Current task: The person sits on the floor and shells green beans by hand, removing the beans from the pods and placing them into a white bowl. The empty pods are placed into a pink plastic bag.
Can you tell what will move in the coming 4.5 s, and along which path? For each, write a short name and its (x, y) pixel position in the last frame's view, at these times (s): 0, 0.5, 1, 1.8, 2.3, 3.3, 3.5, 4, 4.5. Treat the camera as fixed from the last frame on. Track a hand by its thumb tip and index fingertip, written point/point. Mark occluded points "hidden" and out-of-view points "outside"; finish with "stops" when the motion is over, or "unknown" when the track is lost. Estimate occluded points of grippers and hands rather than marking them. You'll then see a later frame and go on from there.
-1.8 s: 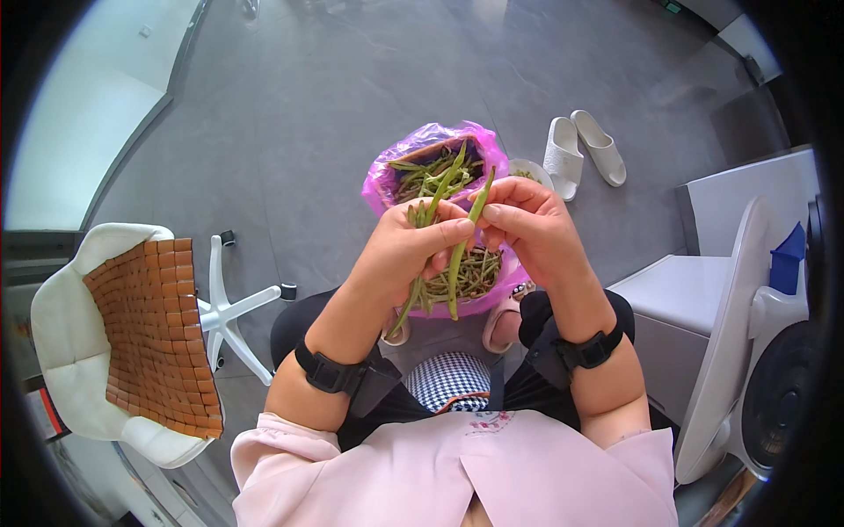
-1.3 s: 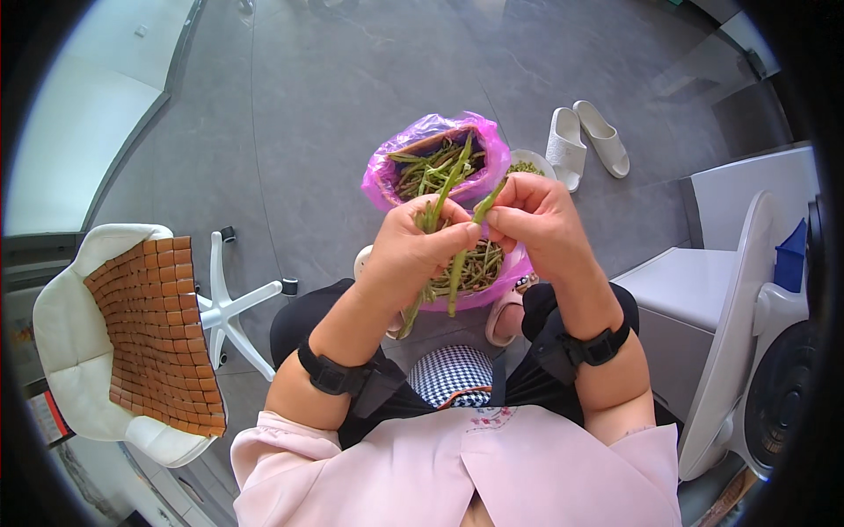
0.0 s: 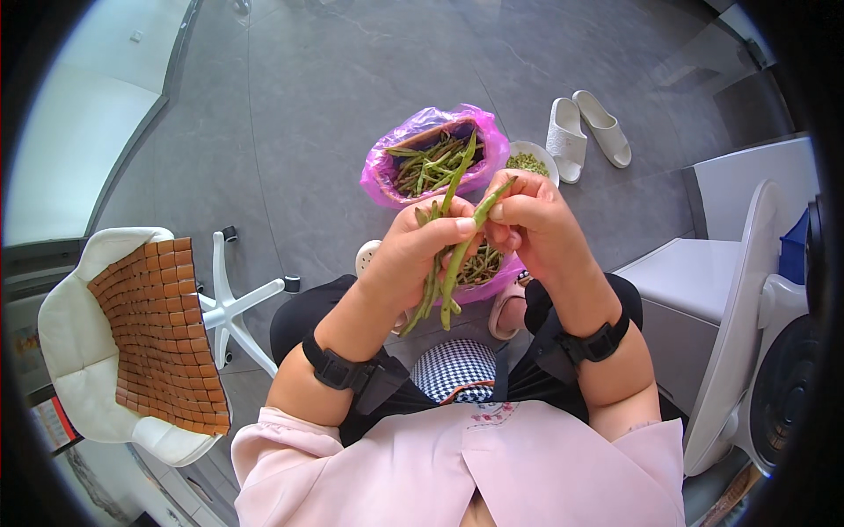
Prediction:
bunch of green bean pods: (437, 217) (446, 217) (431, 207) (437, 207) (431, 204) (429, 213) (434, 212) (413, 198) (410, 195)
long green bean pod: (466, 237) (455, 247) (442, 246) (450, 245) (447, 239) (461, 235) (467, 232) (476, 239) (473, 242)
left hand: (469, 221)/(472, 223) (471, 213)/(473, 212) (455, 198)/(464, 203) (460, 203)/(463, 206) (453, 200)/(461, 206) (467, 209)/(459, 213) (474, 212)/(459, 211) (455, 195)/(447, 192) (450, 197)/(447, 196)
right hand: (495, 206)/(494, 210) (486, 216)/(492, 219) (476, 201)/(480, 207) (481, 181)/(473, 190) (475, 182)/(472, 189) (479, 180)/(472, 195) (479, 179)/(468, 191) (464, 188)/(460, 205) (466, 185)/(461, 201)

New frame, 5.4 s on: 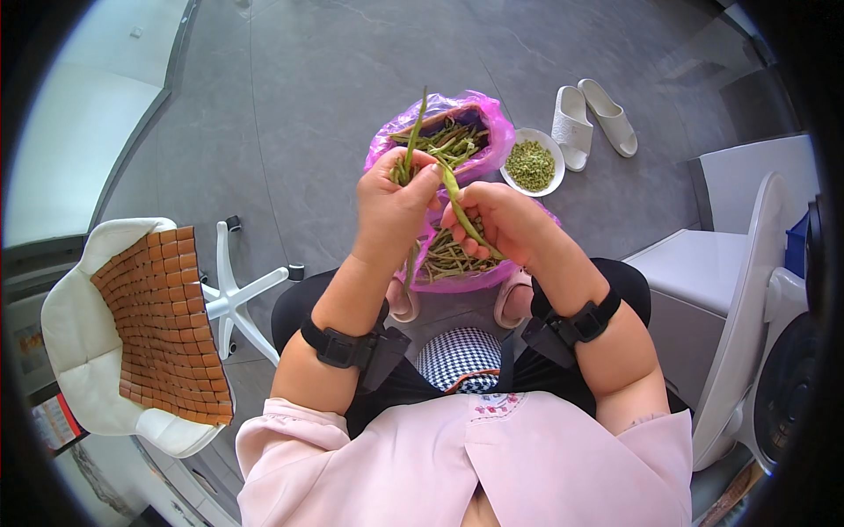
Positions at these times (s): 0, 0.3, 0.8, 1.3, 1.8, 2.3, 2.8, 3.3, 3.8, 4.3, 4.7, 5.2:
bunch of green bean pods: (404, 173) (416, 176) (410, 172) (408, 169) (415, 174) (424, 184) (420, 177) (425, 182) (428, 184) (418, 180) (400, 173) (401, 170)
long green bean pod: (458, 207) (466, 198) (459, 199) (457, 196) (457, 204) (463, 203) (458, 202) (456, 180) (456, 181) (450, 169) (433, 160) (436, 145)
left hand: (440, 167)/(438, 166) (456, 172)/(450, 172) (444, 170)/(444, 172) (442, 165)/(441, 173) (446, 174)/(446, 181) (456, 179)/(454, 184) (449, 172)/(446, 179) (462, 181)/(456, 179) (465, 188)/(457, 180) (458, 176)/(448, 165) (441, 171)/(433, 161) (445, 171)/(439, 160)
right hand: (464, 195)/(450, 216) (465, 173)/(452, 192) (463, 199)/(453, 203) (468, 220)/(447, 200) (452, 187)/(452, 195) (461, 201)/(453, 212) (461, 209)/(455, 225) (468, 190)/(460, 208) (459, 196)/(450, 206) (472, 191)/(454, 198) (475, 200)/(456, 195) (457, 205)/(453, 206)

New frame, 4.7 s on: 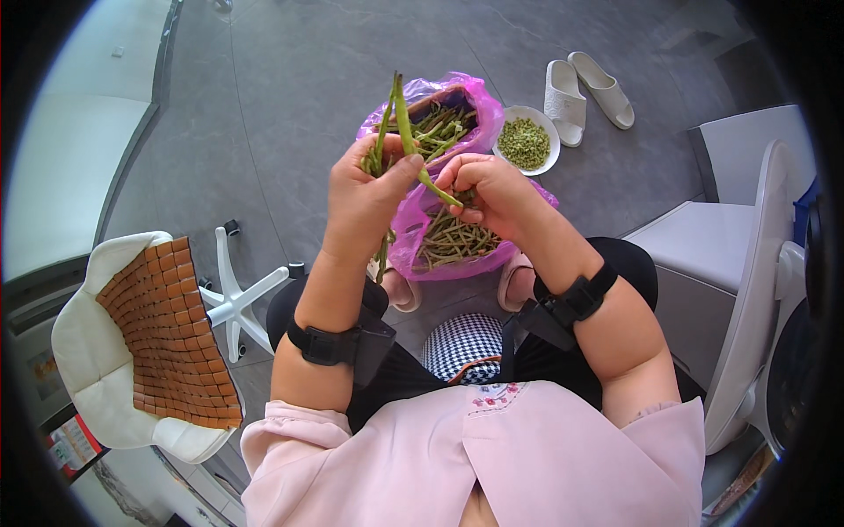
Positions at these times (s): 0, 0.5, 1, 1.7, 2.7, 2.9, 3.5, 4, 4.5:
bunch of green bean pods: (376, 165) (376, 161) (404, 172) (409, 174) (412, 179) (408, 179) (430, 184) (425, 172) (411, 162)
long green bean pod: (410, 148) (410, 132) (436, 141) (466, 105) (474, 113) (495, 133) (441, 123) (484, 121) (448, 128)
left hand: (417, 159)/(410, 149) (421, 158)/(416, 147) (448, 179)/(445, 165) (461, 179)/(449, 168) (447, 175)/(451, 181) (442, 170)/(448, 177) (451, 187)/(442, 171) (449, 175)/(444, 167) (436, 166)/(428, 164)
right hand: (459, 185)/(439, 181) (438, 192)/(434, 194) (449, 206)/(430, 206) (466, 165)/(466, 169) (459, 164)/(461, 170) (459, 169)/(458, 167) (453, 162)/(446, 167) (460, 165)/(454, 160) (492, 171)/(477, 161)

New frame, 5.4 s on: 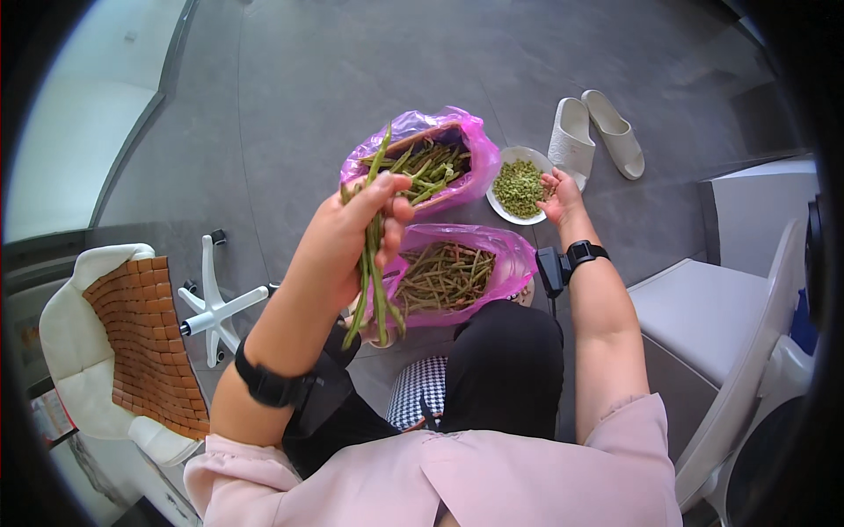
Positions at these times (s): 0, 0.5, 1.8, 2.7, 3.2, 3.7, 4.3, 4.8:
bunch of green bean pods: (371, 235) (393, 264) (298, 321) (358, 314) (375, 307) (364, 299) (387, 305) (370, 299)
thin-tipped green bean pod: hidden hidden (360, 358) (409, 350) (424, 320) (417, 314) (425, 308) (413, 314)
left hand: (382, 179)/(402, 186) (388, 204)/(413, 210) (343, 344)/(351, 335) (402, 324)/(408, 316) (417, 313)/(421, 304) (405, 298)/(412, 299) (420, 309)/(418, 306) (406, 299)/(410, 298)
right hand: (553, 168)/(539, 173) (557, 171)/(543, 178) (372, 360)/(371, 353) (421, 342)/(416, 347) (437, 313)/(439, 317) (430, 304)/(430, 306) (433, 294)/(434, 295) (427, 294)/(428, 290)

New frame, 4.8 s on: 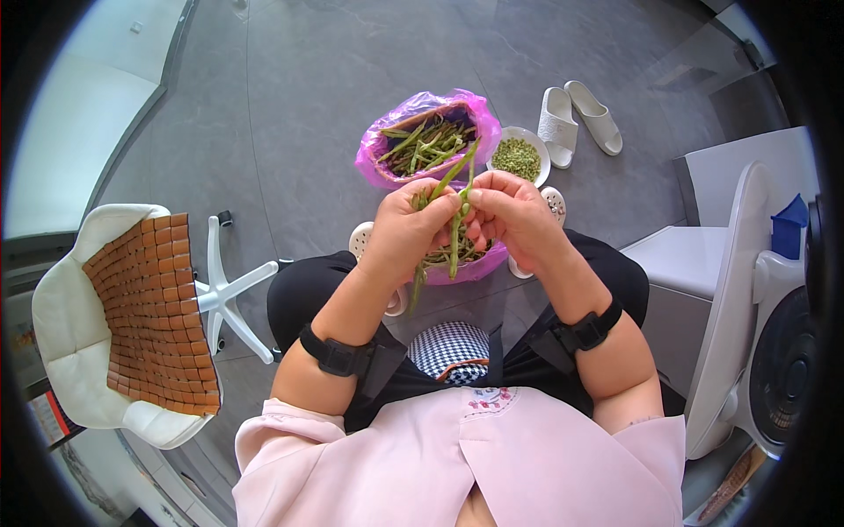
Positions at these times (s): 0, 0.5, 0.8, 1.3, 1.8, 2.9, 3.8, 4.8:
bunch of green bean pods: (423, 204) (427, 205) (430, 204) (443, 213) (423, 202) (416, 195) (428, 205) (445, 217)
thin-tipped green bean pod: (460, 215) (457, 217) (461, 214) (470, 226) (455, 217) (457, 213) (476, 184) (482, 188)
left hand: (456, 200)/(457, 202) (456, 201)/(456, 201) (459, 199)/(458, 202) (468, 215)/(465, 212) (460, 195)/(456, 194) (451, 185)/(452, 182) (464, 201)/(461, 201) (473, 226)/(471, 216)
right hand: (474, 193)/(471, 195) (469, 209)/(463, 193) (473, 197)/(470, 191) (475, 209)/(473, 202) (483, 204)/(474, 195) (469, 216)/(466, 217) (492, 176)/(480, 179) (477, 205)/(467, 199)

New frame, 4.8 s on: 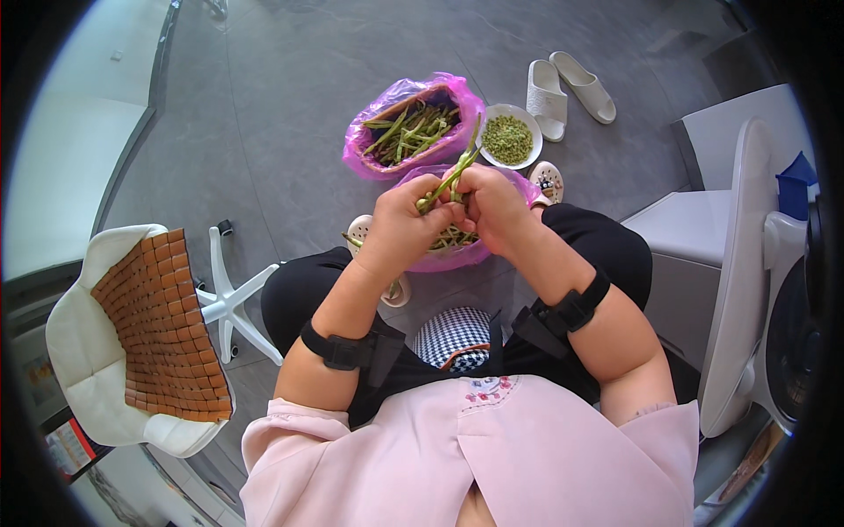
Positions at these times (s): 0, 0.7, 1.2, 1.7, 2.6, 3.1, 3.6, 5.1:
bunch of green bean pods: (426, 203) (403, 193) (395, 191) (403, 194) (408, 196) (392, 193) (368, 143) (398, 190)
thin-tipped green bean pod: (462, 169) (450, 148) (460, 146) (469, 138) (446, 148) (457, 149) (418, 122) hidden
left hand: (455, 209)/(453, 199) (448, 193)/(440, 179) (435, 186)/(434, 177) (445, 192)/(440, 185) (442, 198)/(439, 194) (429, 187)/(426, 186) (394, 135)/(390, 139) (444, 168)/(443, 171)
right hand: (458, 186)/(448, 182) (455, 182)/(451, 171) (449, 177)/(447, 172) (461, 159)/(460, 155) (455, 183)/(442, 176) (469, 166)/(457, 164) (488, 140)/(481, 142) (463, 157)/(459, 158)

